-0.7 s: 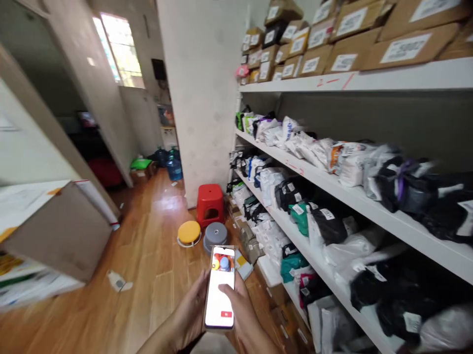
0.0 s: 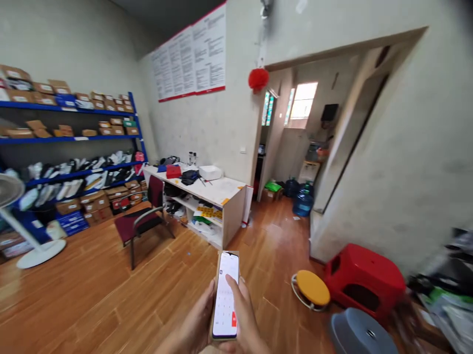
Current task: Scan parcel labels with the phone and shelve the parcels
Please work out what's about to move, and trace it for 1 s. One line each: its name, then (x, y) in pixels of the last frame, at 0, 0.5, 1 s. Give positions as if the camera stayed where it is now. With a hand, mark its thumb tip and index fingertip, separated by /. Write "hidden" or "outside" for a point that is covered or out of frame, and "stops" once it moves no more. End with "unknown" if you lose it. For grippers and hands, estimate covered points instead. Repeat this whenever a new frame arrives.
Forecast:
smartphone: (226, 295) (128, 266) (93, 230)
left hand: (217, 280)/(236, 280) (110, 267)/(127, 256) (75, 229)/(93, 226)

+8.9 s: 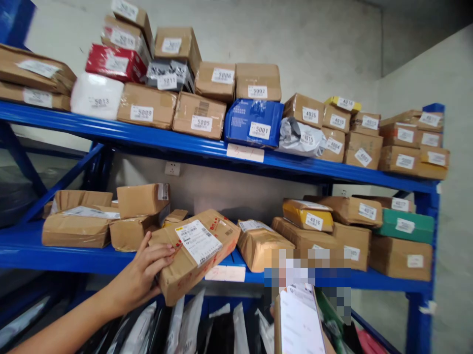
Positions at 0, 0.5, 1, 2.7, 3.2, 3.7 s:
smartphone: hidden outside (239, 334) hidden (241, 337) (237, 331)
cardboard box with red printing: (194, 252) (193, 250) (190, 253) (271, 243) stops
crumpled taped brown box: (263, 245) (263, 245) (263, 245) (295, 316) outside outside
left hand: (163, 272)/(171, 261) (168, 269)/(172, 258) (167, 269)/(176, 255) (266, 319)/(252, 281) unknown

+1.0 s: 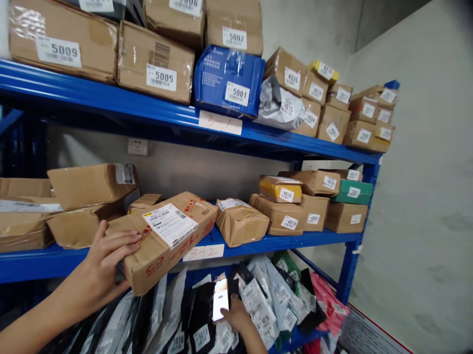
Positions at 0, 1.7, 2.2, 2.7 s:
cardboard box with red printing: (164, 239) (248, 218) stops
crumpled taped brown box: (240, 221) (269, 281) (199, 340) outside
left hand: (133, 261)/(142, 246) (243, 289)/(230, 257) unknown

